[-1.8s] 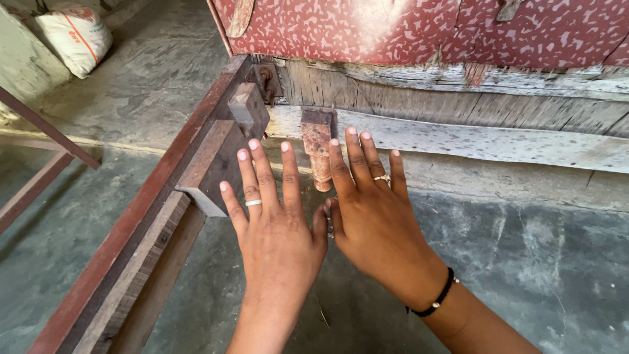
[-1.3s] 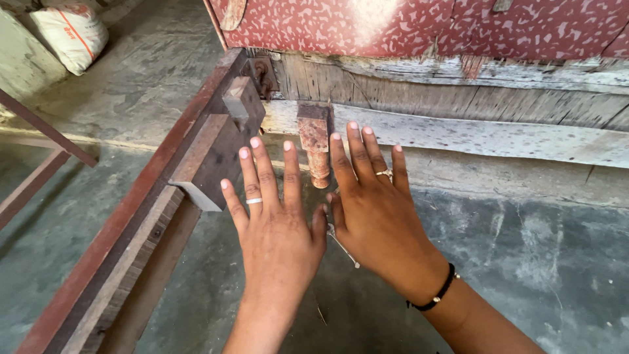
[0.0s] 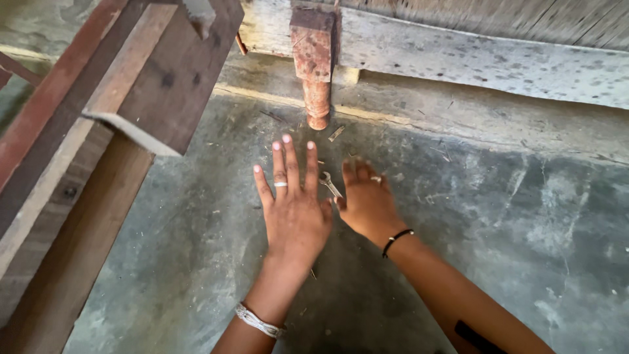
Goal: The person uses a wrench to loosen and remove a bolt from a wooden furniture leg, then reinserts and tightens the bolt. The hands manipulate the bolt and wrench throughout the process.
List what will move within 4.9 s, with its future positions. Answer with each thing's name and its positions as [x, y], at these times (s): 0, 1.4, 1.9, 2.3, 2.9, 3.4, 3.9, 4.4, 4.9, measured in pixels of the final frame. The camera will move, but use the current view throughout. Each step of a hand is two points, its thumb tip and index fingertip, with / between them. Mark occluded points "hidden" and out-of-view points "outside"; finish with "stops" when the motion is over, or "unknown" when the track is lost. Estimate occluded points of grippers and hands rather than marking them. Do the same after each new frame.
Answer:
silver open-ended wrench: [339, 196] [341, 186] hidden hidden outside outside outside outside outside
left hand: [331, 201]/[306, 143] [328, 215]/[310, 158] [302, 150]/[301, 59] [285, 26]/outside outside outside outside outside outside
right hand: [339, 200]/[348, 161] [339, 185]/[347, 185] [367, 110]/[371, 101] [387, 4]/outside outside outside outside outside outside

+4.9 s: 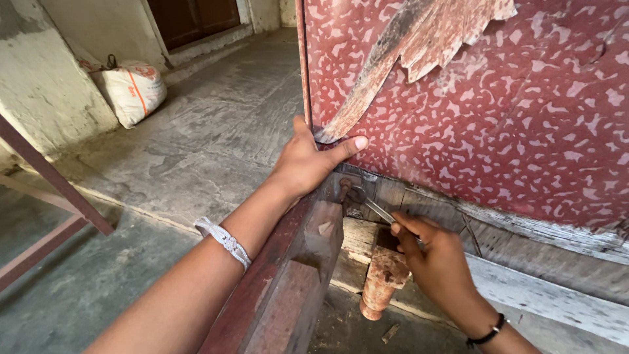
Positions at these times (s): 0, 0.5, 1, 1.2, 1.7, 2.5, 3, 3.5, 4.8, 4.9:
silver open-ended wrench: [386, 215] [382, 211] [382, 203] [390, 204] [409, 237] [388, 208] [394, 208] [389, 206] [386, 186] [381, 181]
left hand: [364, 143]/[313, 120] [364, 144]/[313, 120] [363, 143]/[314, 120] [363, 144]/[315, 122] [362, 143]/[314, 122] [362, 143]/[314, 123] [362, 144]/[311, 121] [361, 142]/[310, 123] [362, 156]/[312, 122] [360, 156]/[312, 125]
right hand: [401, 232]/[391, 210] [395, 226]/[388, 203] [396, 210]/[385, 197] [406, 216]/[402, 206] [414, 230]/[410, 223] [410, 220]/[411, 214] [414, 221]/[414, 216] [407, 214]/[405, 203] [402, 185]/[399, 176] [390, 181]/[393, 177]

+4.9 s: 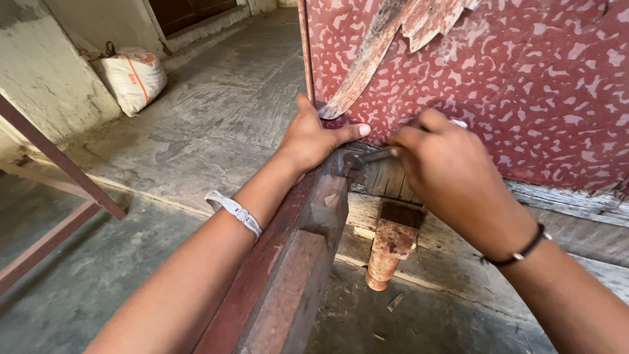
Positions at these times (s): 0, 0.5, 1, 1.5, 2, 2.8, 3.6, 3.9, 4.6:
silver open-ended wrench: [386, 153] [383, 146] [396, 176] [387, 197] [395, 162] [371, 126] [370, 125] [364, 124] [391, 185]
right hand: [396, 153]/[398, 149] [395, 132]/[396, 133] [410, 190]/[428, 195] [400, 215]/[411, 221] [422, 153]/[429, 166] [391, 104]/[376, 93] [387, 105]/[373, 96] [373, 103]/[365, 86] [415, 196]/[441, 211]

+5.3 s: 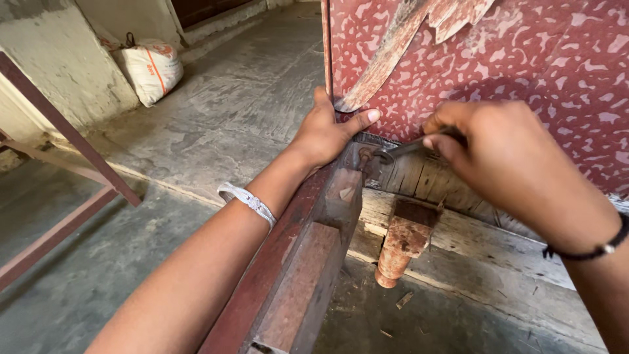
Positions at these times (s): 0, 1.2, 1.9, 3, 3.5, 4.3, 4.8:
silver open-ended wrench: [417, 144] [396, 116] [399, 129] [403, 182] [396, 190] [399, 126] [389, 126]
right hand: [432, 138]/[437, 148] [413, 96]/[400, 73] [416, 111]/[415, 111] [428, 204]/[444, 222] [418, 218]/[428, 228] [424, 107]/[428, 96] [401, 105]/[401, 101]

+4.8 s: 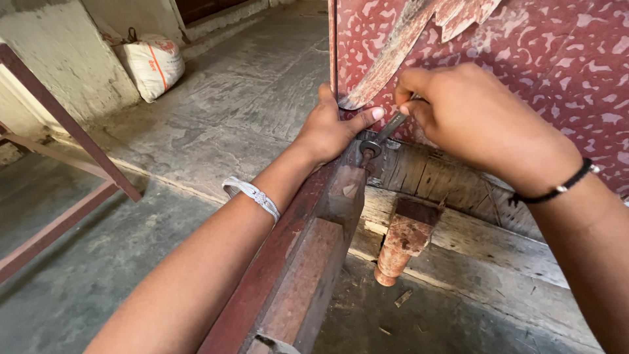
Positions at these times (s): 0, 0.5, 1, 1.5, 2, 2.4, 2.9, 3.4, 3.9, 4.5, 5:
silver open-ended wrench: [395, 122] [386, 120] [379, 116] [408, 144] [410, 167] [403, 179] [398, 183] [437, 231] [418, 144] [416, 134] [409, 131]
left hand: [382, 111]/[341, 90] [379, 112]/[337, 90] [373, 106]/[342, 91] stops
right hand: [407, 101]/[407, 97] [404, 101]/[390, 99] [382, 97]/[371, 79] [440, 136]/[453, 142] [450, 190]/[480, 207] [429, 202]/[440, 214] [412, 205]/[424, 213] [458, 254]/[475, 263] [449, 152]/[483, 172] [446, 127]/[467, 132] [436, 119]/[458, 122]

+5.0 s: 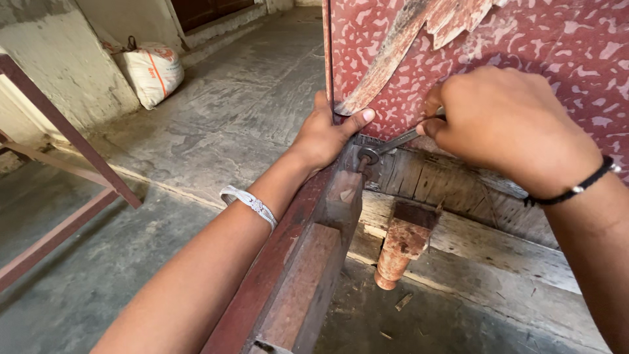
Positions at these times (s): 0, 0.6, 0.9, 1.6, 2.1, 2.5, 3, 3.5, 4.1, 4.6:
silver open-ended wrench: [405, 137] [409, 158] [409, 168] [397, 186] [412, 180] [421, 168] [398, 118] [392, 118] [395, 129] [407, 158]
right hand: [430, 125]/[452, 127] [437, 156]/[463, 170] [440, 179]/[471, 198] [411, 208]/[431, 221] [445, 198]/[454, 209] [449, 164]/[461, 165] [415, 98]/[418, 90] [405, 94]/[403, 85] [410, 106]/[417, 111] [430, 161]/[445, 161]

